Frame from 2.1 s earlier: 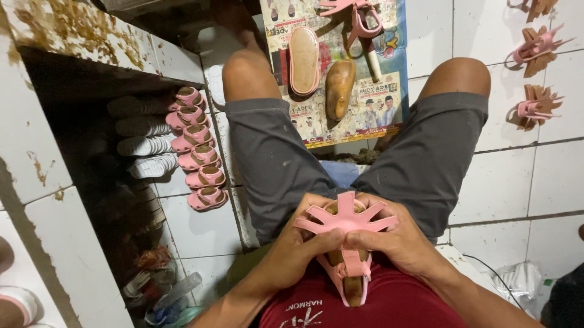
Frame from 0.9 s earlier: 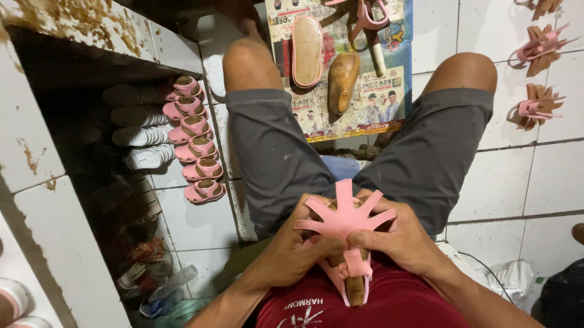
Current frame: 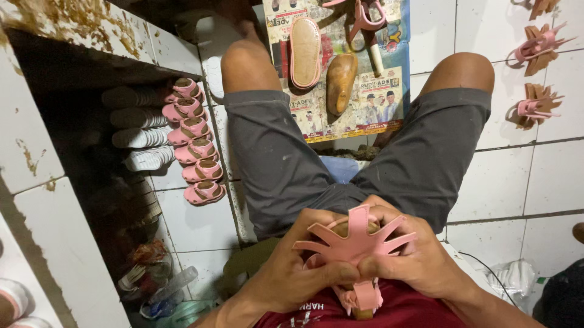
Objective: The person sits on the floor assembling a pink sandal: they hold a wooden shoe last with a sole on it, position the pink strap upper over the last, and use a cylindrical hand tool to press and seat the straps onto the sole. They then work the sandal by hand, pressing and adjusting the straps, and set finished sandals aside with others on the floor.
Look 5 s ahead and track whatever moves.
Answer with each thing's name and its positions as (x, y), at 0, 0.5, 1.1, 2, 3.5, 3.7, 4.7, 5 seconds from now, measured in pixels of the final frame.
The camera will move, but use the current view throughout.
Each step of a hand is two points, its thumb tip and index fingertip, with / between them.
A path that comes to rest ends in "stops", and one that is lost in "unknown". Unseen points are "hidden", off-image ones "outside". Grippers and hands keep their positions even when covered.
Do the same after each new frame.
pink strap sandal on wooden last: (357, 258) (349, 246) (344, 249) (317, 251) (344, 255) (351, 260) (359, 238) (332, 231)
left hand: (350, 269)/(339, 231) (344, 251)/(335, 218) (335, 254)/(328, 218) (313, 258)/(318, 212) (337, 265)/(335, 223) (337, 265)/(344, 224) (330, 219)/(339, 210) (313, 212)/(325, 188)
right hand: (367, 264)/(353, 232) (357, 245)/(346, 220) (354, 250)/(341, 212) (353, 236)/(347, 244) (356, 258)/(343, 201) (356, 262)/(337, 229) (379, 222)/(357, 190) (346, 224)/(329, 195)

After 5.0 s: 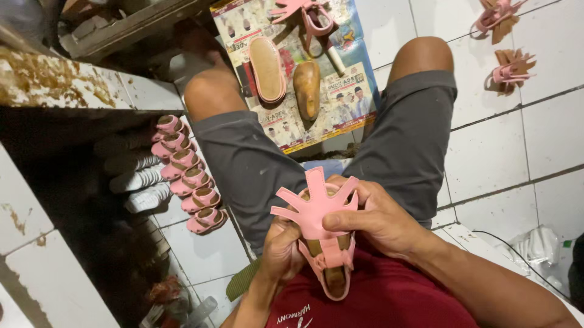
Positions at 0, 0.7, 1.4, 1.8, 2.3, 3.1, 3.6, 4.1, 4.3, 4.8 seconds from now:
pink strap sandal on wooden last: (325, 233) (374, 251) (391, 279) (346, 257) (349, 267) (348, 270) (351, 274) (356, 286) stops
left hand: (304, 218)/(313, 192) (338, 233)/(343, 234) (362, 272)/(379, 246) (339, 248)/(328, 216) (346, 254)/(336, 229) (345, 266)/(333, 235) (347, 271)/(334, 240) (359, 301)/(340, 262) (356, 310)/(346, 269) (355, 297)/(347, 257)
right hand: (332, 222)/(314, 198) (400, 229)/(367, 203) (407, 295)/(371, 253) (349, 257)/(331, 193) (343, 210)/(351, 210) (355, 225)/(349, 205) (370, 246)/(354, 225) (392, 269)/(369, 257) (386, 282)/(370, 264) (381, 272)/(367, 256)

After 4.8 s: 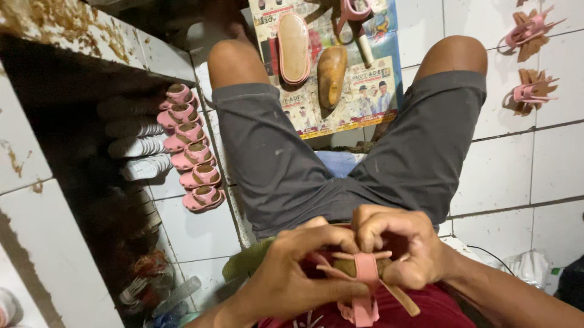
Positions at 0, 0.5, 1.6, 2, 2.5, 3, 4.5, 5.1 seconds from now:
pink strap sandal on wooden last: (360, 282) (342, 256) (350, 276) (346, 258) (349, 262) (371, 293) (364, 259) (366, 270)
left hand: (360, 290)/(356, 248) (327, 240)/(331, 214) (340, 279)/(344, 238) (338, 245)/(339, 213) (339, 251)/(338, 214) (366, 313)/(375, 269) (346, 227)/(354, 217) (343, 236)/(346, 241)
right hand: (385, 269)/(372, 252) (376, 224)/(351, 209) (370, 247)/(289, 215) (378, 224)/(377, 219) (365, 211)/(365, 222) (393, 276)/(318, 225) (385, 251)/(376, 183) (386, 275)/(388, 175)

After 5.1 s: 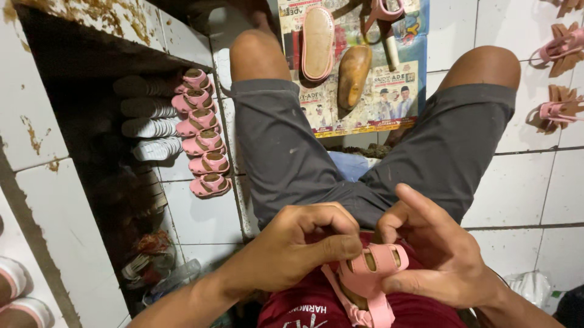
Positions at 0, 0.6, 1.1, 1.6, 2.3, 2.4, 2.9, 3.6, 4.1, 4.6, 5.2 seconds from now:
pink strap sandal on wooden last: (370, 282) (375, 272) (350, 241) (341, 146) (329, 162) (328, 163) (335, 102) (313, 99) (292, 114) (294, 119) (304, 116)
left hand: (350, 246)/(352, 251) (373, 230)/(376, 204) (348, 245)/(361, 194) (326, 140)/(338, 127) (310, 166)/(306, 139) (310, 167)/(306, 140) (345, 133)/(330, 117) (301, 128)/(286, 116) (293, 122)/(282, 112) (291, 123)/(287, 113) (295, 134)/(294, 118)
right hand: (388, 289)/(403, 189) (394, 273)/(409, 176) (356, 227)/(367, 160) (363, 181)/(383, 143) (350, 197)/(367, 164) (346, 199)/(365, 166) (373, 121)/(369, 100) (321, 134)/(317, 100) (294, 109)/(301, 102) (298, 104)/(294, 98) (296, 125)/(294, 80)

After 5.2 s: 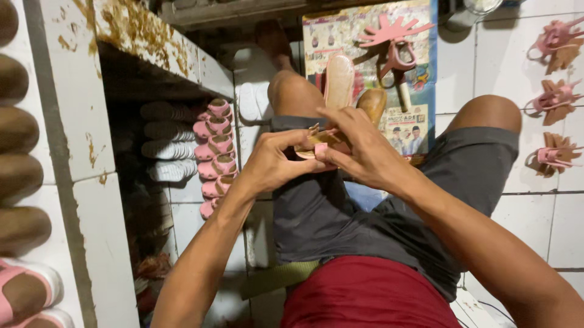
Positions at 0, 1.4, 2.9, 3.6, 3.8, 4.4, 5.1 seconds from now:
pink strap sandal on wooden last: (327, 148) (343, 170) (351, 166) (336, 159) (333, 161) (330, 169) (348, 144)
left hand: (318, 163)/(317, 149) (322, 192)/(308, 182) (325, 174)/(357, 175) (319, 175)/(303, 169) (319, 177)/(304, 169) (325, 185)/(312, 176) (334, 173)/(312, 153)
right hand: (320, 155)/(320, 115) (338, 138)/(327, 134) (344, 139)/(366, 133) (326, 146)/(322, 135) (325, 144)/(323, 136) (340, 179)/(328, 166) (393, 114)/(392, 97)

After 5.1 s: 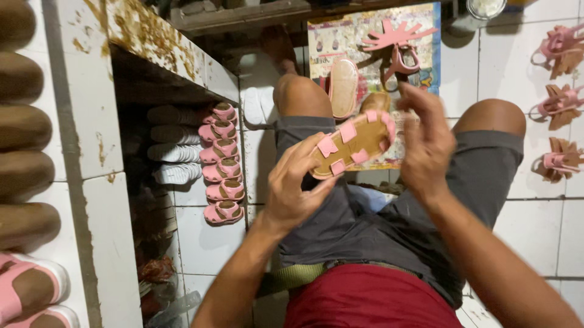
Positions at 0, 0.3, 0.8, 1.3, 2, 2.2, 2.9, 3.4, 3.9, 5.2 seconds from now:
pink strap sandal on wooden last: (352, 145) (375, 136) (360, 141) (362, 150) (359, 181) (365, 198) (373, 229) (378, 235) (313, 183) (307, 125)
dark red and white cylindrical hand tool: (404, 87) (404, 87) (404, 87) (404, 87) (404, 87) (404, 87) (404, 87) (404, 87) hidden (385, 121)
left hand: (338, 174)/(317, 153) (366, 180)/(340, 149) (343, 174)/(338, 131) (354, 177)/(344, 132) (350, 179)/(356, 157) (360, 199)/(363, 172) (364, 212)/(380, 202) (387, 217)/(390, 208) (284, 172)/(312, 149) (303, 102)/(309, 88)
right hand: (397, 115)/(396, 98) (382, 162)/(358, 139) (380, 161)/(350, 141) (371, 172)/(357, 145) (379, 177)/(361, 146) (379, 191)/(358, 167) (392, 211)/(372, 193) (391, 214)/(382, 203) (394, 88)/(410, 68) (403, 130)/(380, 129)

